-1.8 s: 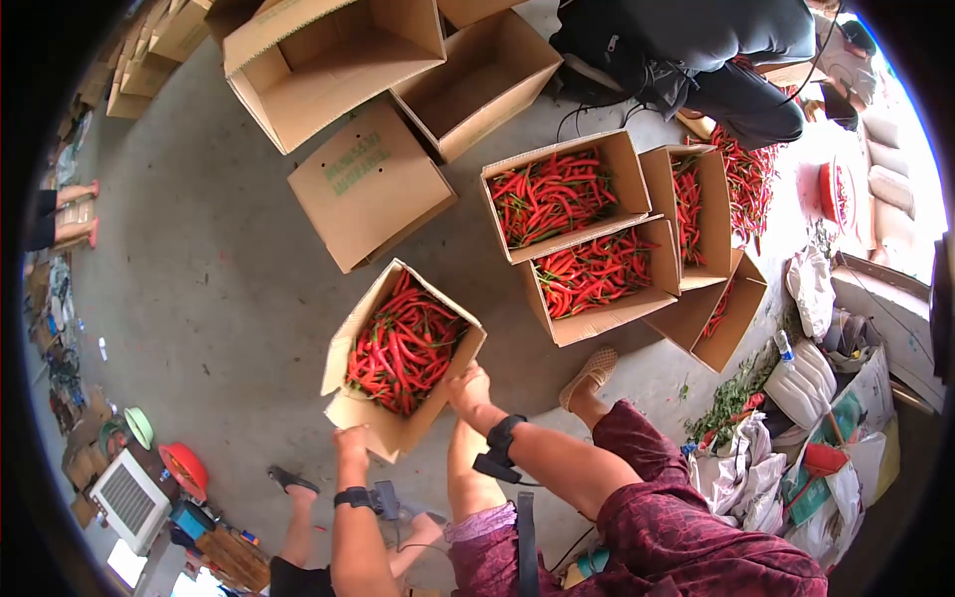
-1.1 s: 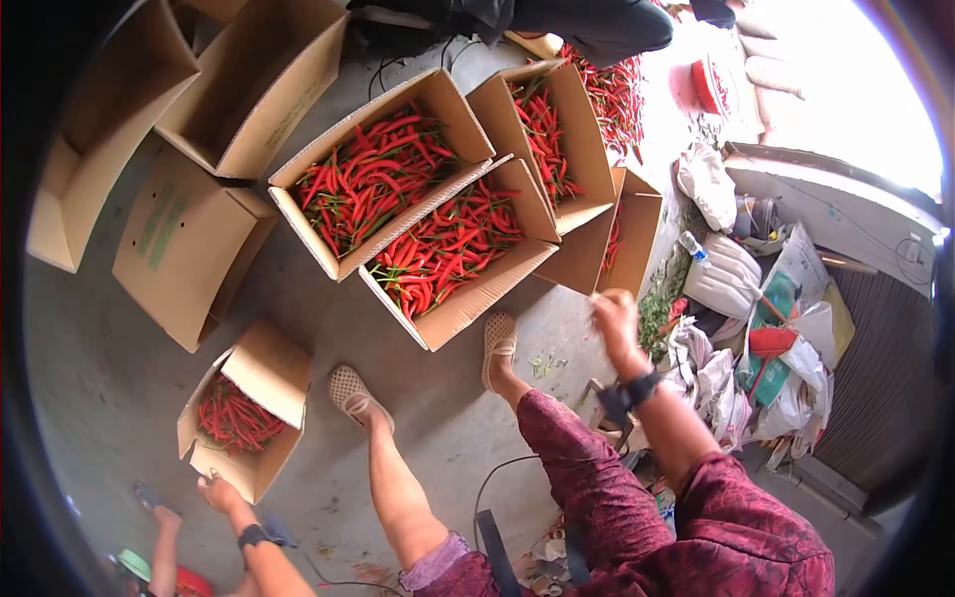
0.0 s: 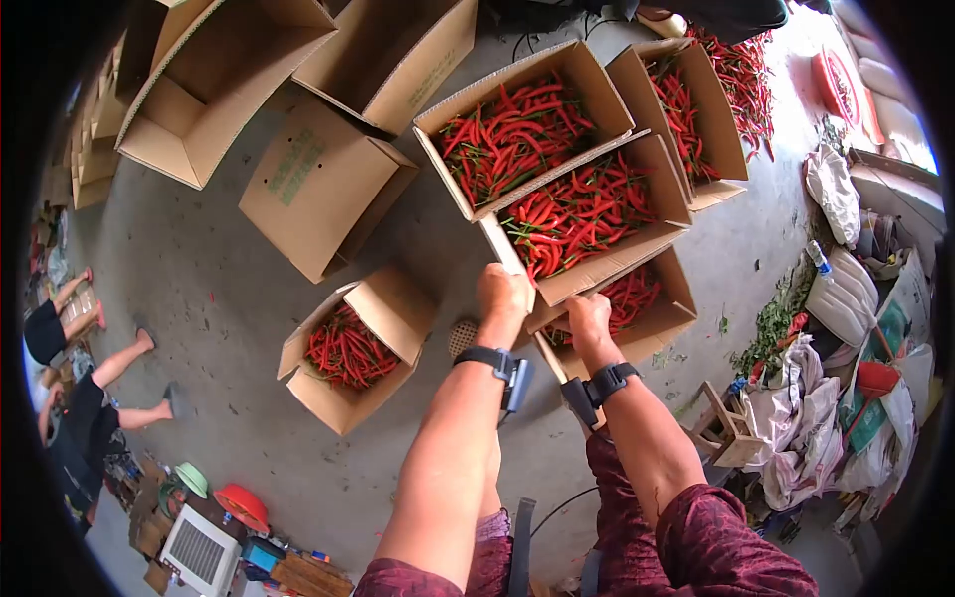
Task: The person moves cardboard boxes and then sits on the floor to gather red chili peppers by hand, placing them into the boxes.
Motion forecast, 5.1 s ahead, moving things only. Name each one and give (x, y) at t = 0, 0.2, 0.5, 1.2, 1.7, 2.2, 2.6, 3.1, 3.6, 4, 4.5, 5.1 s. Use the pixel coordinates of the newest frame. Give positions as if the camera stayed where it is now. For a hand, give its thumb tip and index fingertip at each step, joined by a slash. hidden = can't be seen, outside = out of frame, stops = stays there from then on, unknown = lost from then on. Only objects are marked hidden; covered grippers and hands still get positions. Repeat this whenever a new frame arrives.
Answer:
cardboard box partly filled with red chilies: (619, 313) (576, 330) (547, 326) (528, 353) stops
empty cardboard box with green print: (216, 87) (216, 87) (216, 87) (228, 67) (435, 189) (692, 294) (685, 334) (669, 312) (634, 268) (677, 295) (702, 300) (731, 438)
cardboard box with green print and small holes: (324, 187) (324, 187) (324, 187) (324, 187) (324, 187) (324, 187) (324, 187) (224, 235) (301, 311) (465, 326) (511, 330) (645, 449)
left hand: (516, 277)/(513, 282) (470, 280)/(470, 284) (414, 271)/(413, 272) (151, 127)/(134, 138) (279, 394)/(254, 357) (387, 297)/(367, 273) (339, 217)/(320, 188) (159, 231)/(164, 225) (167, 403)/(153, 419) (343, 362)/(341, 354) (360, 417)/(331, 365) (250, 501)/(247, 494)
right hand: (564, 297)/(562, 293) (512, 324)/(511, 314) (483, 300)/(482, 301) (663, 403)/(656, 393) (409, 505)/(463, 305) (692, 433)/(693, 400) (702, 452)/(706, 406) (680, 446)/(691, 388) (638, 416)/(645, 394) (553, 399)/(593, 386) (596, 373)/(589, 374) (680, 488)/(680, 476)

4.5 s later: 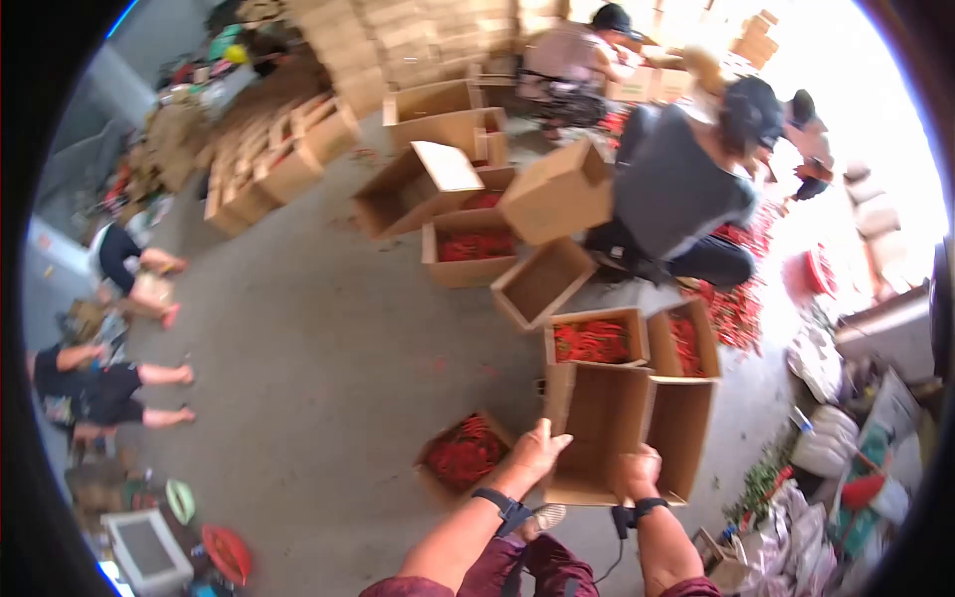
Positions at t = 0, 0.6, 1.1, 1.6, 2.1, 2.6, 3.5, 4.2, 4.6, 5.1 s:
empty cardboard box with green print: (680, 436) (706, 520) (717, 575) outside outside hidden hidden outside outside outside
cardboard box with green print and small holes: (598, 433) (650, 516) (671, 532) (639, 579) outside (595, 585) (513, 558) (562, 586) outside outside
empty cardboard box with green print: (416, 188) (416, 188) (416, 188) (416, 188) (416, 188) (416, 188) (416, 176) (361, 312) (355, 428) (256, 486)
left hand: (564, 436)/(546, 425) (384, 518)/(373, 516) (350, 565)/(346, 563) (350, 483)/(345, 475) (341, 383)/(324, 367) (393, 238)/(381, 215) (404, 194)/(401, 197) (339, 346)/(331, 350) (330, 453)/(324, 449) (248, 486)/(253, 488)
right hand: (629, 456)/(625, 458) (672, 534)/(671, 528) (680, 590)/(681, 576) outside outside outside (472, 527)/(471, 529) outside outside outside

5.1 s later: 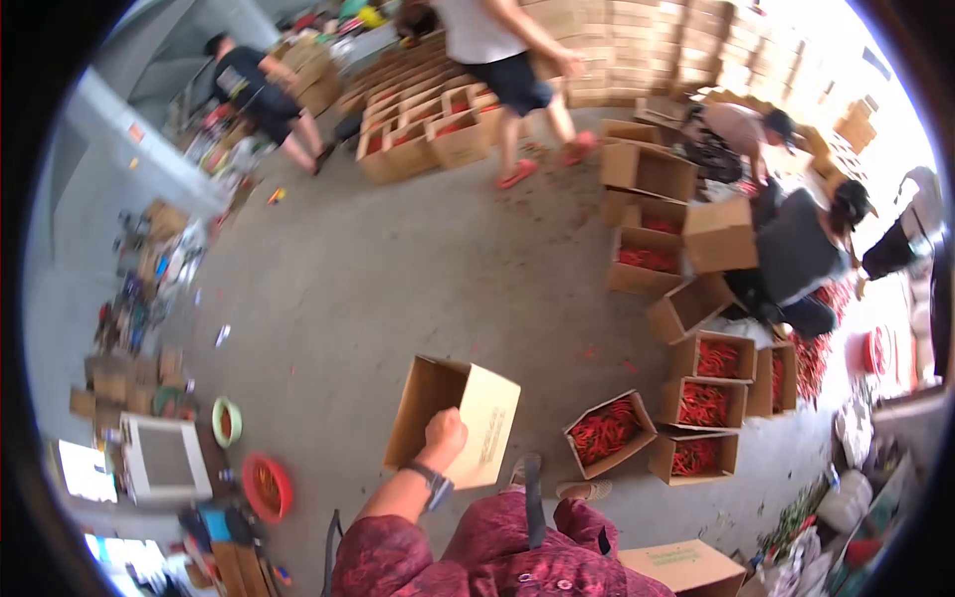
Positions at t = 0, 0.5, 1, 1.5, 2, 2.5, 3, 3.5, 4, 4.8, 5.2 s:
empty cardboard box with green print: outside outside outside outside (851, 554) (894, 482) (897, 402) (890, 363) (880, 358) stops
cardboard box with green print and small holes: (682, 570) (711, 563) (730, 596) (754, 583) (825, 528) (868, 465) (870, 390) (864, 356) (855, 350) stops
empty cardboard box with green print: (452, 422) (266, 472) (698, 540) (785, 542) (840, 490) (847, 445) (848, 423) (839, 406) (844, 404) stops
left hand: (458, 420)/(457, 424) (294, 450)/(296, 449) (676, 558)/(666, 563) (787, 559)/(783, 556) (845, 502)/(841, 500) (851, 452)/(848, 451) (851, 427)/(849, 426) (843, 415)/(841, 414) (850, 415)/(847, 416) (842, 446)/(839, 443) (842, 473)/(838, 469)
right hand: (666, 596)/outside outside outside outside (842, 549)/(841, 550) (886, 478)/(884, 479) (885, 398)/(887, 399) (880, 366)/(880, 369) (857, 404)/(851, 409) (856, 414)/(856, 416) (858, 464)/(855, 465)

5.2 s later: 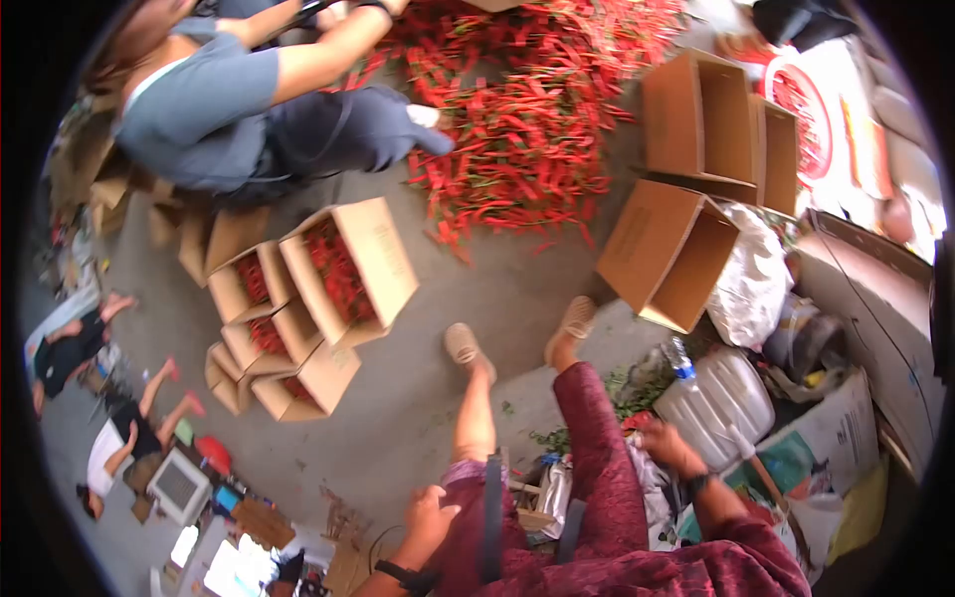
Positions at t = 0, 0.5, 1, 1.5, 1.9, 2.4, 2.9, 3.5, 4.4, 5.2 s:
open cardboard box of red chilies: outside outside outside outside outside outside outside (264, 336) (279, 332) (272, 333)
left hand: (457, 509)/(444, 495) (411, 543)/(400, 529) (387, 557)/(382, 552) (492, 464)/(486, 460) (461, 397)/(448, 394) (436, 405)/(433, 400) (289, 419)/(315, 407) (273, 382)/(287, 374) (261, 383)/(272, 378) (254, 392)/(260, 384)
right hand: (641, 440)/(641, 433) (614, 503)/(616, 508) (496, 517)/(503, 520) (491, 485)/(501, 483) (504, 495)/(515, 492) (537, 397)/(539, 393) (322, 368)/(361, 322) (318, 363)/(330, 355) (334, 340)/(346, 338) (337, 359)/(339, 344)

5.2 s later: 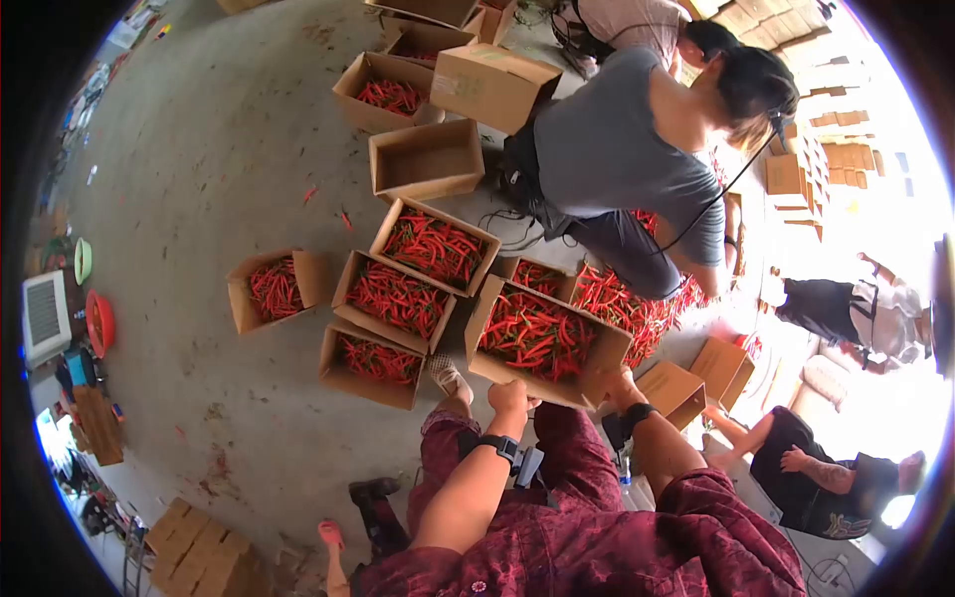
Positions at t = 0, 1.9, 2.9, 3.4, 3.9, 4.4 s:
open cardboard box of red chilies: (545, 340) (509, 337) (512, 340) (515, 337) (512, 338) (447, 330)
left hand: (521, 379)/(518, 374) (489, 367)/(488, 374) (481, 360)/(478, 365) (461, 362)/(462, 358) (447, 354)/(443, 353) (381, 361)/(378, 346)
right hand: (593, 389)/(594, 380) (567, 364)/(571, 358) (577, 392)/(574, 371) (560, 389)/(566, 367) (568, 401)/(565, 377) (516, 342)/(520, 348)

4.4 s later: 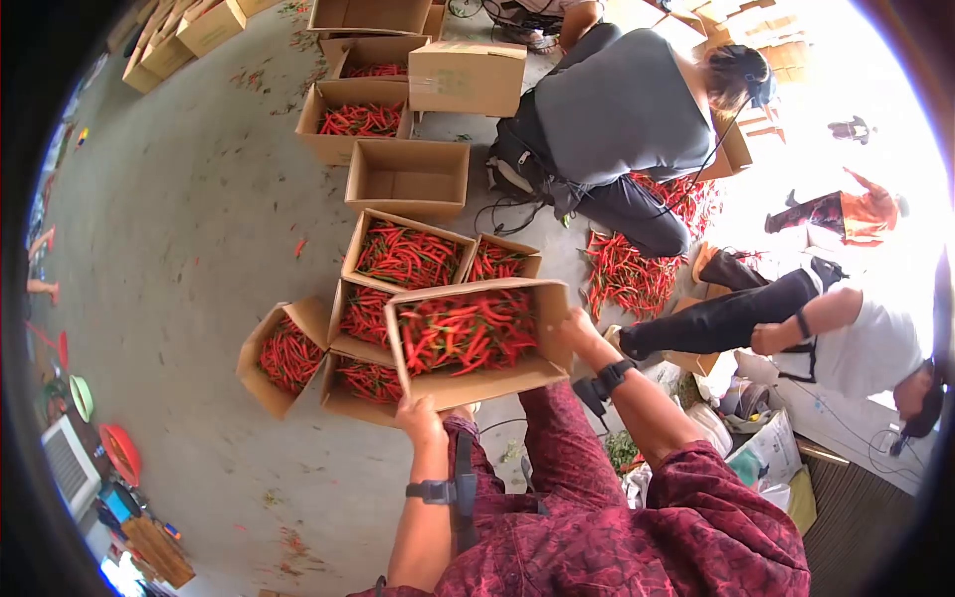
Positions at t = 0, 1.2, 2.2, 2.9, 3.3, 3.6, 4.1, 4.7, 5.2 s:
open cardboard box of red chilies: (477, 340) (410, 293) (415, 300) (397, 331) (397, 308) (398, 287) stops
empty open cardboard box: (407, 176) (407, 176) (396, 172) (498, 106) (638, 333) (685, 371) (687, 400) (675, 384) (688, 389)
left hand: (430, 395)/(421, 382) (393, 380)/(400, 387) (400, 381)/(389, 380) (379, 375)/(386, 378) (375, 370)/(377, 373) (390, 374)/(388, 380) (397, 392)/(392, 395) (438, 443)/(427, 445) (570, 428)/(555, 423)
right hand: (553, 330)/(558, 333) (518, 240)/(521, 230) (467, 198)/(466, 200) (597, 176)/(590, 170) (695, 383)/(688, 371) (677, 467)/(678, 457) (661, 451)/(653, 447) (660, 430)/(655, 430) (674, 422)/(664, 424)

